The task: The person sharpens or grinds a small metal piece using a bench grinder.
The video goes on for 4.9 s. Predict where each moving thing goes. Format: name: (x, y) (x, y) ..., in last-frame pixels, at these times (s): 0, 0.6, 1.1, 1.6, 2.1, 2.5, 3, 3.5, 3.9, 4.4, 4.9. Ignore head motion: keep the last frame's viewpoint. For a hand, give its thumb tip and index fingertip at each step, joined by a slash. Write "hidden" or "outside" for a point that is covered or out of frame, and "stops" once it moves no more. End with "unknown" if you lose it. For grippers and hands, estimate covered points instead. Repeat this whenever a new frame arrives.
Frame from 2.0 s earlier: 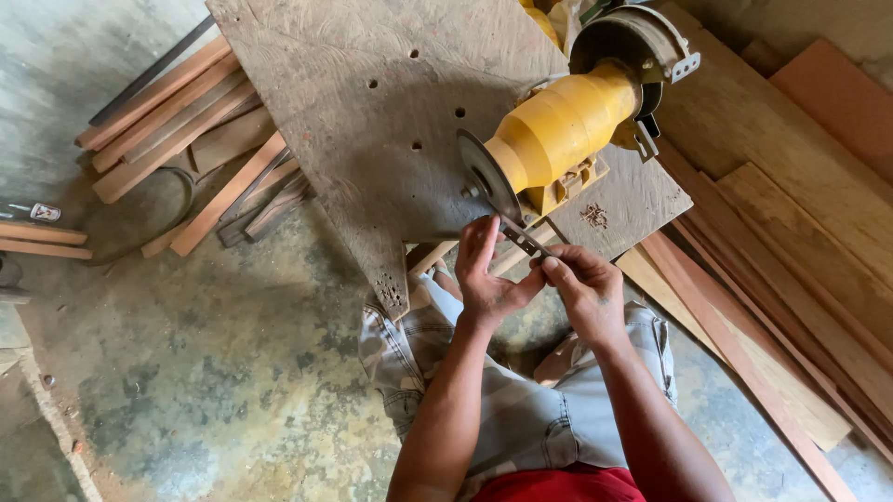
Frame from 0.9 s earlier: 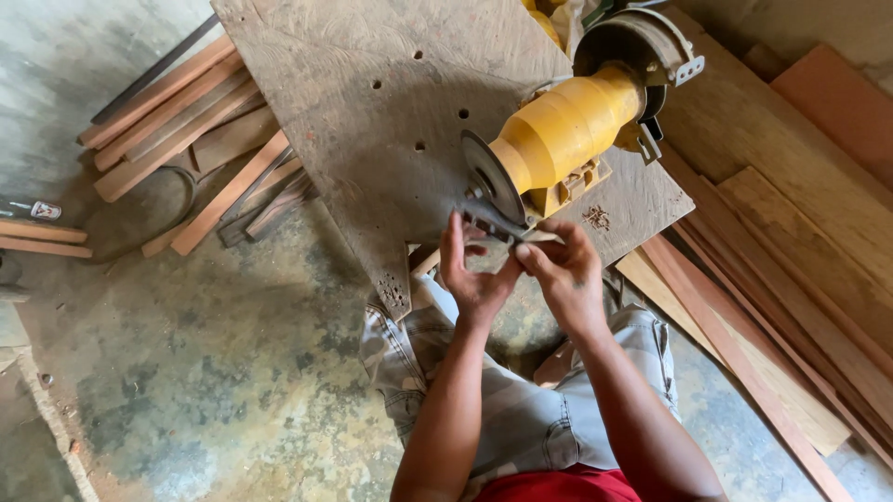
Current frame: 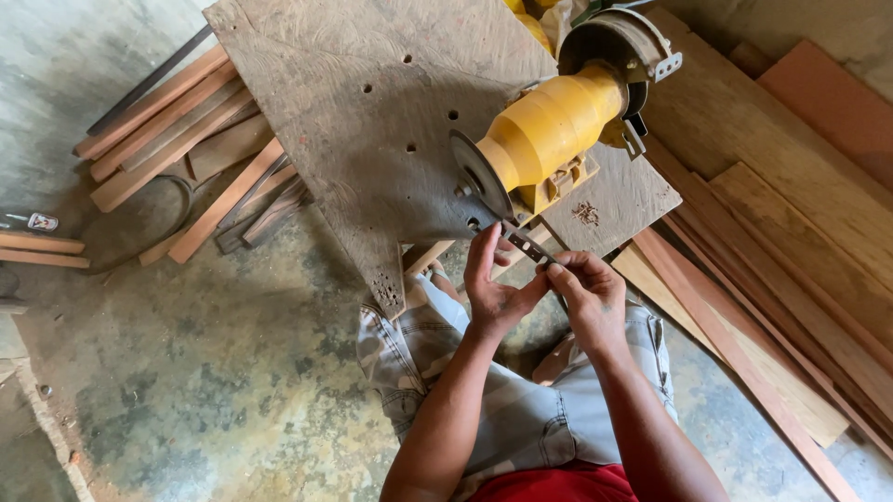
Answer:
small slotted metal blade: (527, 245) (512, 233) (497, 215) (487, 212) (512, 258) (587, 305) (596, 303) (596, 304) (596, 304) (592, 307) (561, 290)
left hand: (547, 270)/(499, 220) (532, 252)/(485, 211) (520, 237)/(471, 200) (512, 232)/(458, 198) (547, 284)/(489, 227) (582, 341)/(589, 263) (587, 338)/(599, 268) (586, 341)/(599, 267) (583, 337)/(598, 270) (582, 337)/(594, 272) (564, 327)/(552, 251)
right hand: (557, 268)/(554, 262) (542, 252)/(539, 247) (528, 233)/(531, 220) (517, 226)/(526, 200) (549, 286)/(545, 266) (606, 316)/(596, 323) (590, 338)/(597, 335) (593, 343)/(600, 334) (585, 330)/(596, 328) (591, 305)/(588, 320) (581, 308)/(575, 307)

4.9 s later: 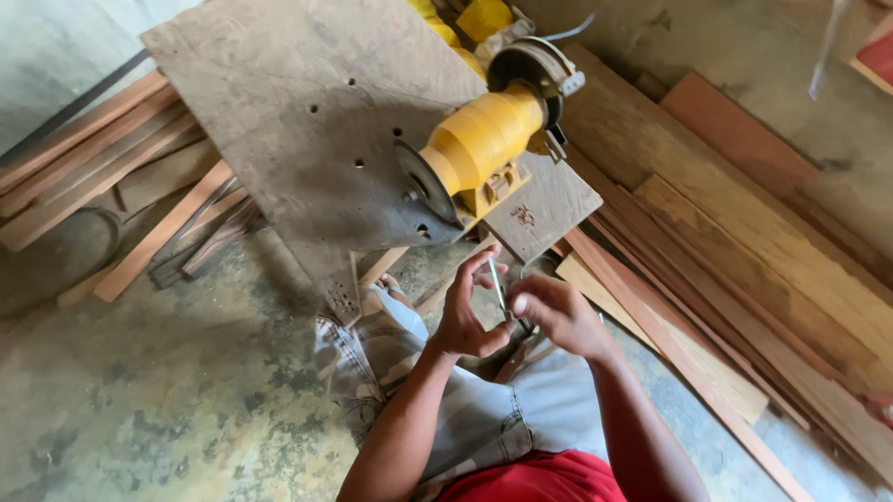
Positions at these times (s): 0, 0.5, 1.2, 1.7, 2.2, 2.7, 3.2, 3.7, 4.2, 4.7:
small slotted metal blade: (498, 289) (463, 262) (472, 248) (467, 242) (457, 233) (441, 225) (434, 223) stops
left hand: (503, 322)/(487, 252) (483, 285)/(426, 238) (489, 270)/(438, 227) (486, 261)/(436, 220) (480, 253)/(430, 214) (468, 244)/(414, 209) (462, 243)/(402, 210) stops
right hand: (516, 303)/(513, 304) (488, 274)/(481, 266) (503, 266)/(498, 266) (497, 258)/(492, 262) (487, 248)/(484, 251) (471, 239)/(470, 243) (460, 233)/(461, 239) (456, 237)/(456, 246) (456, 233)/(455, 238) (454, 231)/(454, 237)

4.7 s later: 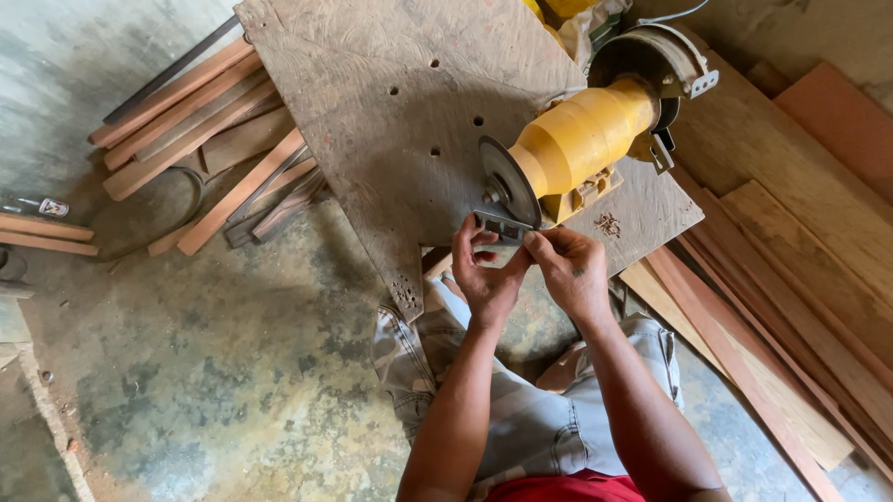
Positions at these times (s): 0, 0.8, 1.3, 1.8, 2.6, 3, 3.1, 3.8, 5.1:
small slotted metal blade: (502, 226) (515, 230) (529, 236) (553, 257) (552, 252) (539, 242) (533, 238) (524, 254) (545, 245)
left hand: (532, 250)/(477, 213) (545, 257)/(490, 216) (560, 265)/(503, 219) (577, 284)/(528, 235) (577, 276)/(526, 226) (565, 265)/(515, 218) (559, 260)/(509, 215) (549, 277)/(495, 231) (565, 268)/(523, 216)
right hand: (532, 236)/(529, 241) (546, 244)/(543, 247) (559, 252)/(555, 255) (584, 278)/(578, 282) (583, 273)/(577, 278) (571, 262)/(565, 265) (565, 257)/(559, 261) (554, 276)/(554, 275) (574, 268)/(569, 269)

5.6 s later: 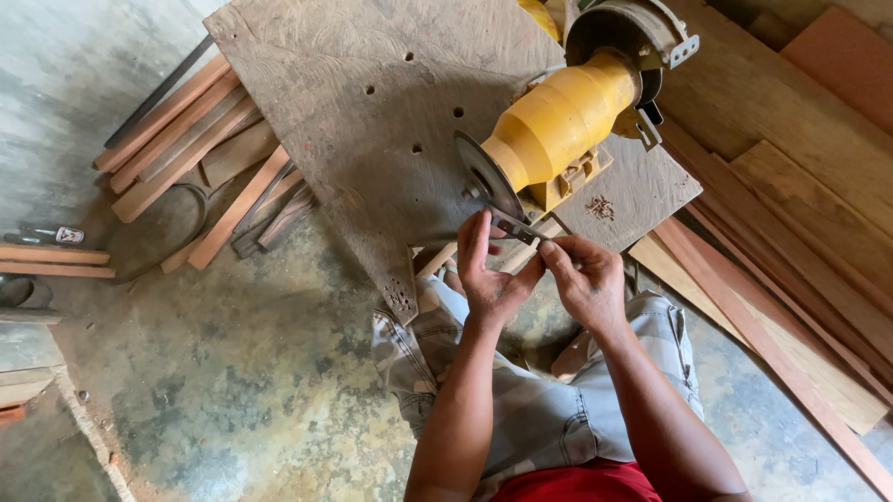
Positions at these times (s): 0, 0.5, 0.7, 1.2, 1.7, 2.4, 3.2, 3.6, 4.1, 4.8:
small slotted metal blade: (516, 229) (497, 220) (494, 217) (500, 236) (538, 243) (519, 228) (522, 271) (585, 309) (604, 310) (604, 311)
left hand: (539, 249)/(488, 205) (524, 242)/(465, 200) (523, 242)/(461, 198) (531, 253)/(470, 218) (563, 268)/(509, 220) (546, 251)/(489, 207) (547, 299)/(497, 234) (588, 347)/(583, 267) (596, 339)/(607, 275) (594, 337)/(609, 273)
right hand: (549, 248)/(545, 249) (529, 235)/(526, 238) (525, 233)/(523, 238) (533, 253)/(533, 252) (569, 264)/(566, 264) (551, 244)/(547, 246) (544, 310)/(547, 294) (618, 323)/(601, 319) (598, 341)/(605, 335) (608, 313)/(606, 314)

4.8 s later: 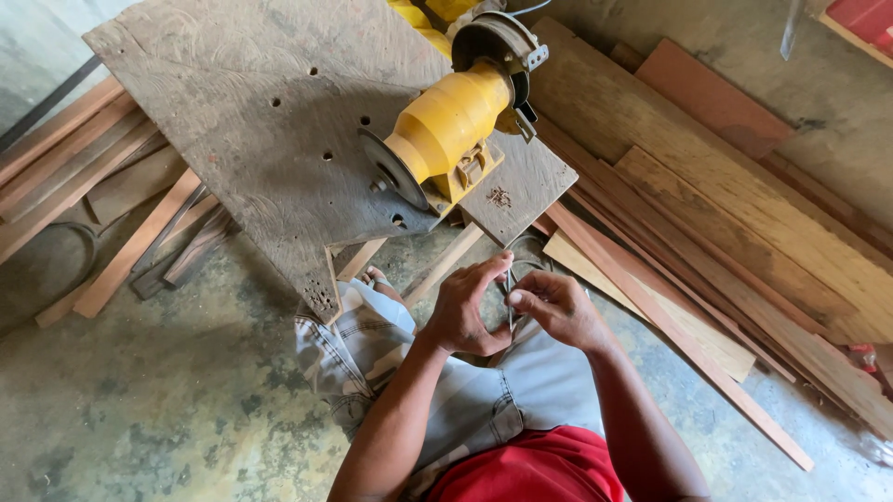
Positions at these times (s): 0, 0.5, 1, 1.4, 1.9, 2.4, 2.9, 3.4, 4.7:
small slotted metal blade: (509, 296) (503, 289) (488, 267) (454, 261) (429, 261) (438, 251) (443, 248) (442, 242) (414, 216)
left hand: (503, 320)/(507, 259) (500, 326)/(508, 255) (441, 274)/(486, 291) (475, 285)/(421, 242) (451, 278)/(390, 244) (457, 272)/(401, 234) (458, 264)/(406, 227) (460, 260)/(408, 221) (445, 234)/(387, 203)
right hand: (514, 298)/(513, 300) (525, 278)/(527, 272) (506, 284)/(506, 274) (477, 278)/(479, 266) (453, 279)/(449, 264) (475, 273)/(470, 261) (475, 269)/(471, 258) (472, 263)/(468, 253) (445, 233)/(450, 211)

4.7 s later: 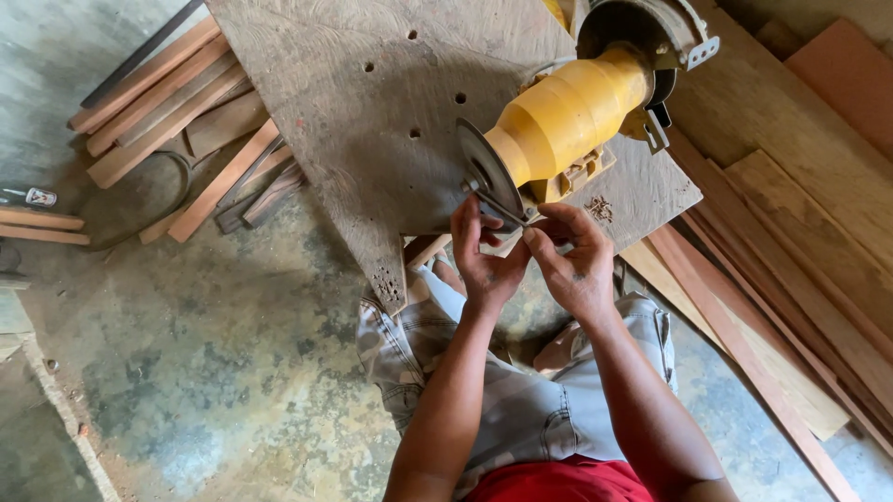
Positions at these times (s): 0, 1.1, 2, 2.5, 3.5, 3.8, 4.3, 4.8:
small slotted metal blade: (500, 209) (490, 204) (528, 231) (539, 250) (545, 239) (546, 238) (536, 232) (523, 221)
left hand: (530, 234)/(473, 193) (517, 226)/(463, 190) (550, 250)/(496, 209) (561, 269)/(506, 224) (565, 259)/(517, 212) (566, 261)/(516, 211) (559, 255)/(508, 210) (545, 246)/(495, 202)
right hand: (532, 234)/(541, 209) (520, 224)/(542, 216) (553, 256)/(557, 236) (567, 277)/(567, 260) (574, 266)/(574, 253) (574, 268)/(576, 254) (565, 261)/(566, 247) (552, 249)/(559, 233)

